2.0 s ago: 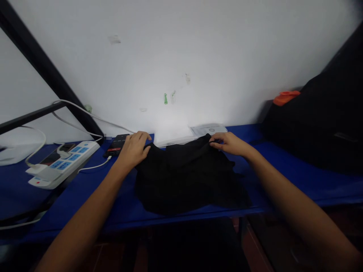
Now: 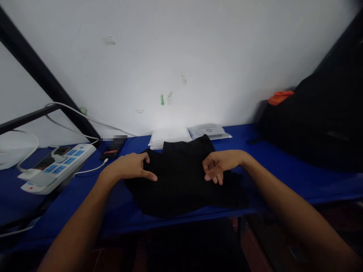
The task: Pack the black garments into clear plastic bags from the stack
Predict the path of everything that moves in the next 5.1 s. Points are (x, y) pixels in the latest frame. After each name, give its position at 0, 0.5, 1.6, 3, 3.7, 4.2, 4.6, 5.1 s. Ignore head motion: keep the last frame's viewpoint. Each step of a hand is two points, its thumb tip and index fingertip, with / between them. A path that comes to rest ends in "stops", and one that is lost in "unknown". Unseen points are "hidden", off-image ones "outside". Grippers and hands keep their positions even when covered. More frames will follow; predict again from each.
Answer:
clear plastic zip bag: (209, 132) (206, 132) (174, 146) (180, 144) (185, 151) (183, 149) (178, 139) (178, 137)
left hand: (156, 178)/(150, 165) (168, 201)/(176, 161) (169, 155)/(165, 144) (151, 144)/(154, 143) (168, 155)/(168, 153) (170, 157)/(172, 155) (160, 151)/(159, 148) (159, 147)/(158, 144)
right hand: (207, 181)/(212, 179) (218, 139)/(212, 129) (191, 153)/(184, 150) (206, 144)/(203, 146) (208, 146)/(196, 142) (196, 153)/(188, 152) (207, 150)/(201, 141) (213, 152)/(211, 141)

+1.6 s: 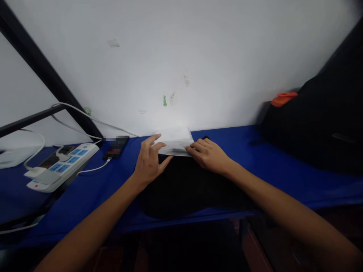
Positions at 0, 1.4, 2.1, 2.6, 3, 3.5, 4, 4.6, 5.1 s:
black garment: (185, 184) (185, 184) (185, 184) (185, 184) (185, 180) (185, 176) (185, 182) (185, 179) (185, 179)
clear plastic zip bag: (176, 147) (181, 144) (186, 151) (184, 149) (179, 139) (179, 137) (175, 137) stops
left hand: (170, 155)/(166, 145) (153, 144)/(156, 143) (169, 155)/(170, 154) (171, 157)/(173, 155) (161, 151)/(160, 148) (161, 147)/(159, 144) (178, 167)/(179, 144) (165, 175)/(167, 161) (154, 162)/(149, 165)
right hand: (192, 154)/(185, 150) (207, 145)/(204, 147) (210, 146)/(197, 143) (197, 153)/(189, 152) (208, 150)/(202, 141) (214, 153)/(213, 142) (195, 164)/(182, 162) (216, 157)/(206, 162) (227, 155)/(212, 159)

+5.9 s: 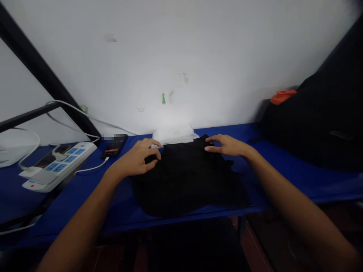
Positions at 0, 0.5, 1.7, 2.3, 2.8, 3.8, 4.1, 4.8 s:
left hand: (156, 161)/(160, 160) (168, 165)/(169, 154) (161, 161)/(158, 161) (174, 186)/(175, 159) unknown
right hand: (206, 149)/(204, 142) (221, 163)/(212, 156) (210, 154)/(211, 154) (193, 180)/(187, 164) unknown

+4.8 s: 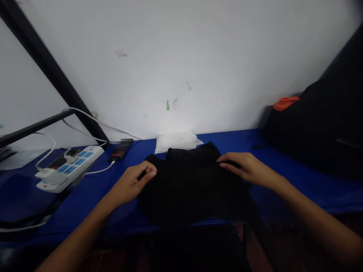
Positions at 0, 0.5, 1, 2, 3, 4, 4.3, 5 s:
left hand: (154, 173)/(155, 174) (172, 153)/(171, 151) (171, 171)/(171, 170) (153, 184)/(151, 171) (158, 158)/(150, 144) (155, 169)/(145, 168) (163, 165)/(163, 158) (194, 178)/(195, 169)
right hand: (224, 166)/(217, 164) (211, 147)/(210, 144) (228, 164)/(217, 158) (224, 168)/(215, 159) (223, 171)/(217, 157) (223, 172)/(217, 162) (224, 173)/(217, 162) (201, 183)/(190, 162)

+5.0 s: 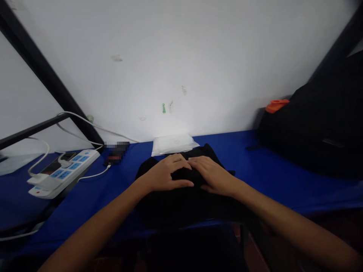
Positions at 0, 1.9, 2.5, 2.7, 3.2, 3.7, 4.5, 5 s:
clear plastic zip bag: (176, 144) (192, 158) (198, 154) (197, 158) (183, 157) (191, 146) (206, 141) (206, 141)
left hand: (189, 180)/(191, 171) (185, 185)/(198, 163) (175, 166)/(180, 166) (176, 166)/(178, 168) (160, 149)/(158, 153) (165, 171)/(165, 159) (148, 196)/(154, 195) (148, 178)/(146, 186)

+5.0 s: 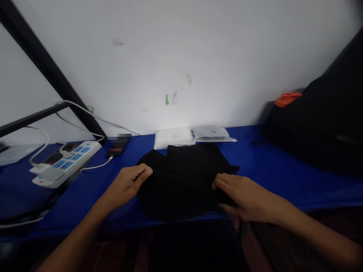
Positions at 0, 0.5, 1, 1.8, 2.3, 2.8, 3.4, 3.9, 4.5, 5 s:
left hand: (151, 171)/(149, 179) (164, 154)/(164, 148) (167, 153)/(168, 152) (151, 175)/(152, 174) (148, 181)/(141, 175) (135, 148)/(119, 137) (150, 164)/(143, 153) (157, 168)/(148, 163) (171, 176)/(173, 166) (189, 176)/(187, 168)
right hand: (225, 203)/(217, 192) (213, 150)/(208, 143) (221, 147)/(217, 145) (224, 173)/(223, 172) (227, 168)/(224, 166) (227, 166)/(223, 163) (226, 168)/(222, 165) (225, 169)/(222, 167) (224, 170)/(221, 168) (208, 177)/(193, 166)

